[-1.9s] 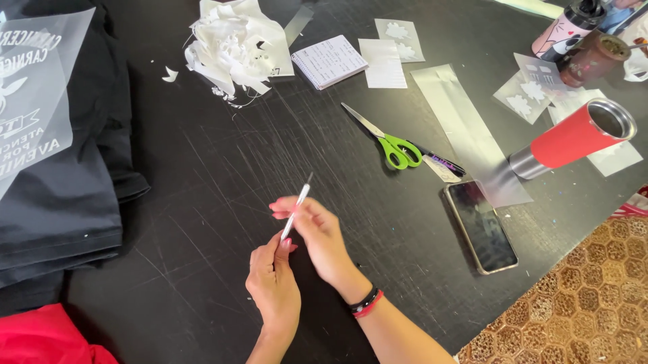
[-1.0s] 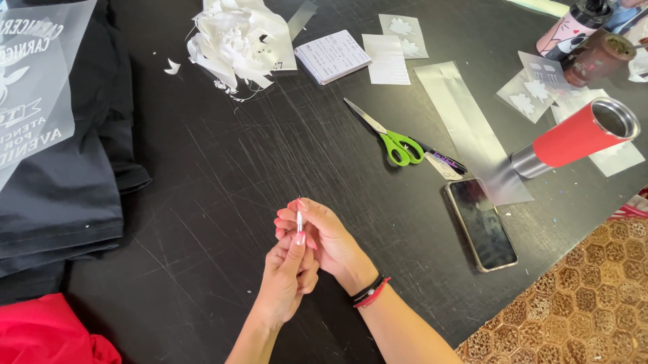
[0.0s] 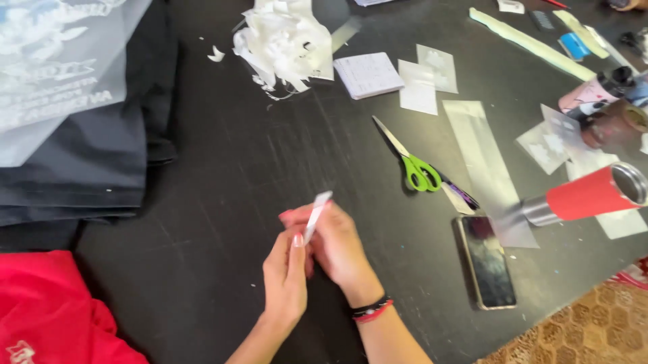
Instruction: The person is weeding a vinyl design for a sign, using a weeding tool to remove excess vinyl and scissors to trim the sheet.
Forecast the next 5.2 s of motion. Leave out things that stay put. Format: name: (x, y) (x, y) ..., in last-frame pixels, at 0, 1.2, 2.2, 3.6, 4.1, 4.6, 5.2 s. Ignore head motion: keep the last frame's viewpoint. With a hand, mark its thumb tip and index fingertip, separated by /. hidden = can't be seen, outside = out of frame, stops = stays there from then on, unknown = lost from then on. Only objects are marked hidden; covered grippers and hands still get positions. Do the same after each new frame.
white craft knife: (315, 217) (304, 195) (271, 231) (299, 208) (327, 211) (322, 183) (269, 222)
left hand: (296, 238)/(308, 229) (277, 241)/(253, 211) (269, 229)/(276, 215) (296, 223)/(312, 207) (290, 229)/(286, 202) (281, 229)/(273, 204) (248, 217)/(262, 212)
right hand: (315, 210)/(297, 217) (316, 203)/(303, 215) (281, 236)/(281, 251) (303, 212)/(290, 232) (320, 214)/(312, 208) (322, 206)/(309, 205) (286, 226)/(284, 231)

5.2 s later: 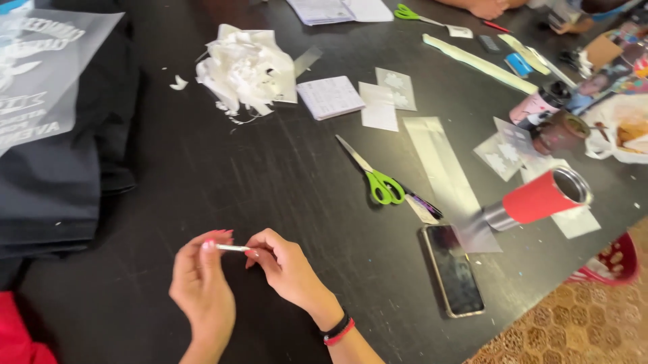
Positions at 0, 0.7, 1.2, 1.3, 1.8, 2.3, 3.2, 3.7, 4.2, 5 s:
white craft knife: (231, 248) (234, 247) (226, 242) (217, 245) (254, 217) (249, 220) (238, 224) (243, 228) (330, 199) (305, 203)
left hand: (208, 244)/(223, 238) (208, 238)/(223, 242) (229, 243)/(245, 250) (228, 243)/(243, 253) (254, 243)/(266, 222) (251, 240)/(270, 226) (243, 241)/(258, 234) (249, 244)/(262, 230) (237, 247)/(250, 219) (211, 259)/(182, 230)
right hand: (249, 250)/(247, 256) (247, 251)/(249, 256) (245, 256)/(236, 246) (244, 256)/(235, 252) (258, 238)/(247, 249) (250, 240)/(237, 245) (250, 248)/(236, 253) (253, 247)/(241, 253) (317, 218)/(294, 217) (313, 213)/(276, 219)

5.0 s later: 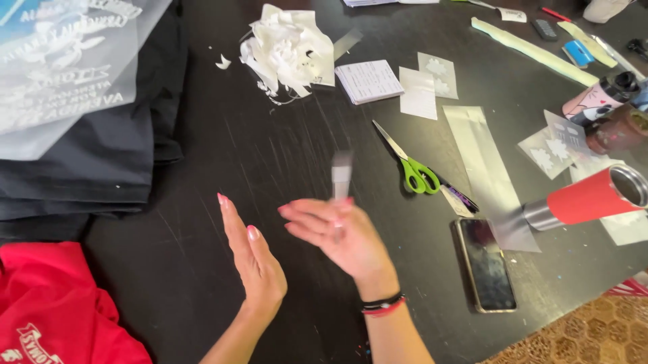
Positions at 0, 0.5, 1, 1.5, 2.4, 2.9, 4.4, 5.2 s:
white craft knife: (341, 185) (266, 229) (314, 184) (317, 185) (289, 230) (288, 228) (429, 137) (411, 128)
left hand: (250, 231)/(224, 202) (276, 222)/(299, 219) (267, 224)/(263, 201) (268, 226)/(257, 199) (289, 231)/(293, 218) (287, 229)/(290, 219) (219, 201)/(245, 215) (230, 213)/(239, 231)
right hand: (349, 196)/(312, 199) (284, 241)/(286, 256) (320, 205)/(308, 205) (316, 205)/(303, 207) (284, 232)/(275, 236) (285, 229)/(276, 225) (423, 147)/(409, 165) (413, 147)/(398, 145)

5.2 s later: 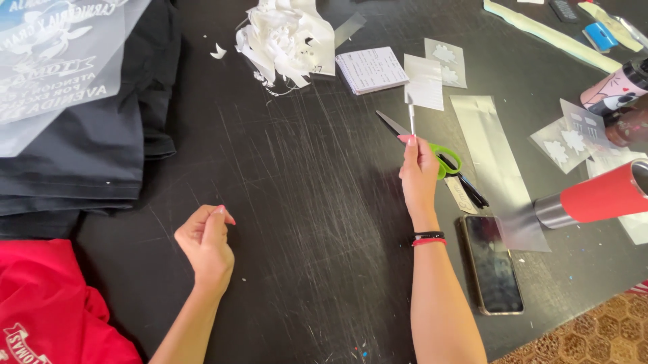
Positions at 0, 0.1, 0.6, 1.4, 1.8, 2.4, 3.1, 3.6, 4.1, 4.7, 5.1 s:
white craft knife: (412, 121) (413, 125) (411, 124) (237, 210) (243, 219) (265, 220) (242, 242) (245, 244) (253, 232) (286, 210) (283, 202)
red shirt with white logo: (49, 306) (49, 306) (49, 306) (49, 306) (49, 306) (49, 306) (49, 306) (45, 330) (41, 361) outside outside
left hand: (219, 213)/(230, 232) (219, 210)/(231, 231) (226, 209)/(241, 228) (221, 193)/(244, 204) (228, 197)/(256, 210) (260, 213)/(283, 215) (174, 280)/(176, 272) unknown
right hand: (414, 142)/(398, 140) (414, 145)/(401, 135) (416, 143)/(415, 134) (252, 230)/(251, 229) (261, 236)/(259, 250) (270, 223)/(252, 227) (248, 250)/(233, 252) (251, 253)/(237, 253) (262, 240)/(244, 244) (287, 218)/(274, 230) (292, 220)/(280, 222)

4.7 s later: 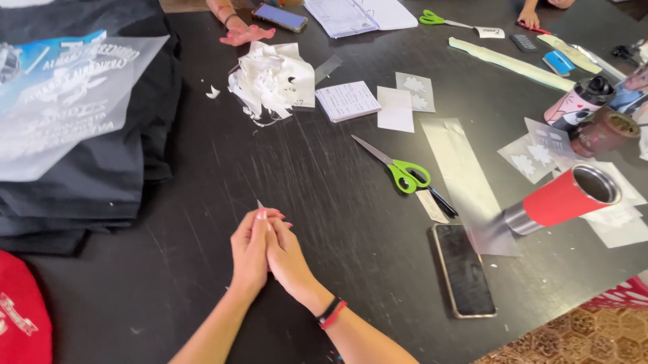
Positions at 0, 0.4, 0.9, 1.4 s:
white craft knife: (265, 214) (262, 207) (298, 184) (261, 211)
left hand: (258, 209)/(272, 207) (250, 204)/(275, 207) (255, 203)/(278, 223) (254, 200)/(267, 204)
right hand: (266, 221)/(255, 233) (270, 222)/(259, 225) (301, 194)/(284, 197) (268, 221)/(264, 237)

